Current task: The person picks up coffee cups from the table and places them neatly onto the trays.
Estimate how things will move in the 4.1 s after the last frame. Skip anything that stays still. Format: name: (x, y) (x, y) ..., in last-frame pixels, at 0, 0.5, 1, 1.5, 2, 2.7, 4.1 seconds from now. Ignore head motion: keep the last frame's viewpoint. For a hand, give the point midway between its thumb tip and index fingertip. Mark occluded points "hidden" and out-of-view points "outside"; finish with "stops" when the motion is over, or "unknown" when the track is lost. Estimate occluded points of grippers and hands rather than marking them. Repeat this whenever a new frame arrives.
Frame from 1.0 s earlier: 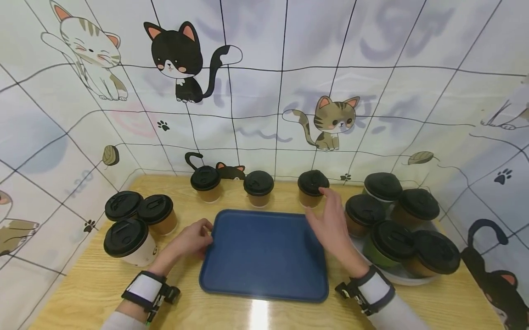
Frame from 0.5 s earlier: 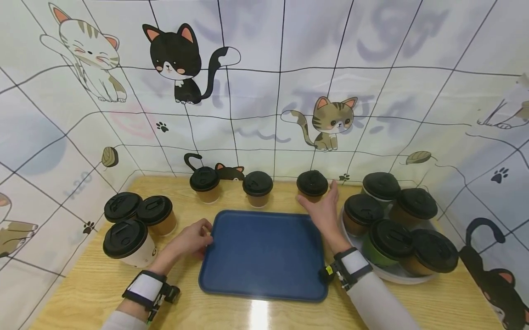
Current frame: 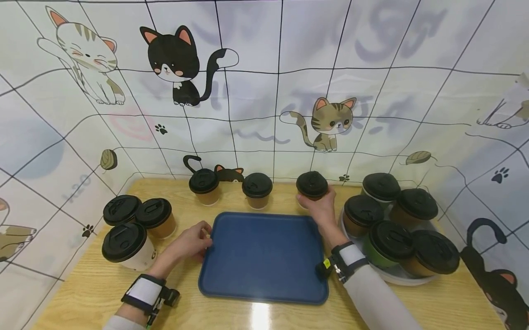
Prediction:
brown paper cup with black lid: (312, 189) (313, 189) (315, 190) (315, 200) (314, 213) (309, 218) (312, 218)
left hand: (215, 239) (215, 239) (216, 239) (215, 239) (215, 239) (216, 239) (225, 216)
right hand: (316, 190) (310, 189) (310, 191) (313, 200) (314, 213) (309, 219) (328, 254)

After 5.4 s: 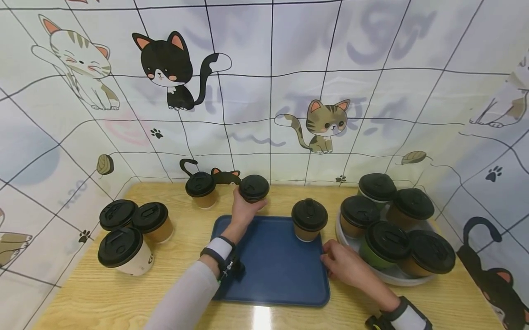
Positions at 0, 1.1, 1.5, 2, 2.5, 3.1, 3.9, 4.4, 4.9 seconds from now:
brown paper cup with black lid: (254, 192) (259, 199) (265, 210) (270, 221) stops
left hand: (257, 192) (265, 198) (271, 210) (276, 220) (275, 224) (262, 222) (206, 205) (200, 193) (205, 189)

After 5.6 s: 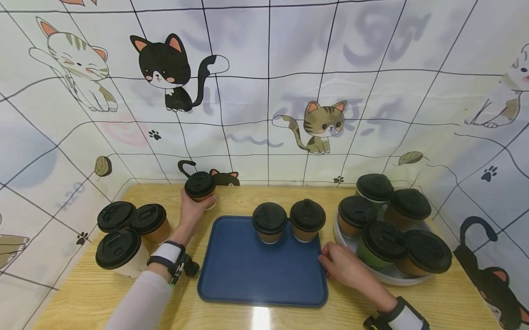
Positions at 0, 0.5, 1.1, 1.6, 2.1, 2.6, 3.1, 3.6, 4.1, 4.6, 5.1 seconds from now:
brown paper cup with black lid: (201, 190) (211, 196) (226, 219) (233, 222) (238, 213) stops
blue rectangular tray: (263, 260) (263, 260) (263, 260) (263, 260) (263, 260) (264, 251) (265, 241) stops
left hand: (207, 188) (222, 193) (238, 216) (243, 221) (218, 231) (213, 239) (217, 227) (184, 223) (107, 238) (95, 256) (112, 254)
right hand: (324, 259) (324, 259) (324, 259) (324, 259) (328, 269) (327, 263) (328, 256) stops

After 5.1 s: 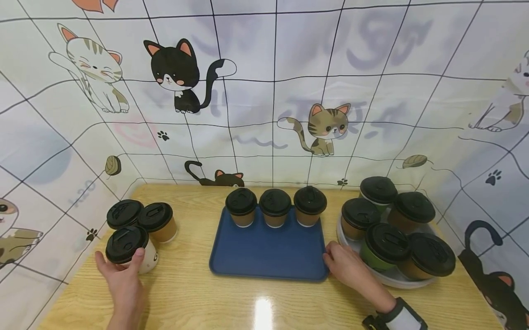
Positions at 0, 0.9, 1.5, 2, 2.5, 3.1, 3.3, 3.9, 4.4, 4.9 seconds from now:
white paper cup with black lid: (132, 249) (124, 251) (154, 237) (215, 228) (270, 229) (304, 235) (307, 238) stops
left hand: (120, 249) (130, 246) (168, 231) (230, 228) (280, 229) (312, 236) (315, 238) (313, 239) (292, 242) (242, 235)

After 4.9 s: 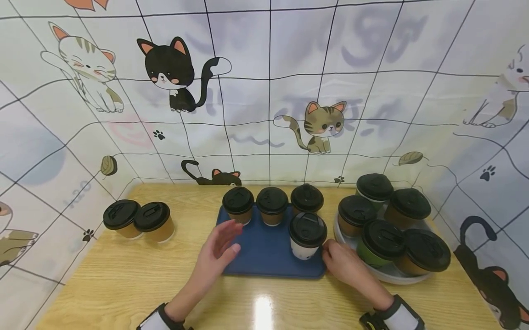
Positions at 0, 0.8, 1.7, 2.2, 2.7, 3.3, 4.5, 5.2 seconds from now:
brown paper cup with black lid: (155, 222) (155, 222) (156, 221) (156, 221) (156, 223) (162, 220) (216, 225) (256, 236)
left hand: (239, 234) (156, 228) (156, 223) (157, 219) (157, 218) (164, 218) (224, 223) (265, 234)

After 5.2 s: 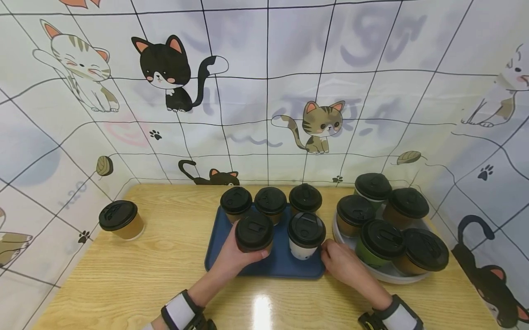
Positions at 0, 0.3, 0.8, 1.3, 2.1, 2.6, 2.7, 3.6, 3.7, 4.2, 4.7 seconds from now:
brown paper cup with black lid: (255, 237) (264, 238) stops
left hand: (263, 235) (272, 237) (273, 238) (271, 239) (243, 232) (192, 223) (188, 223) (113, 236) (112, 235) (118, 225) (121, 217)

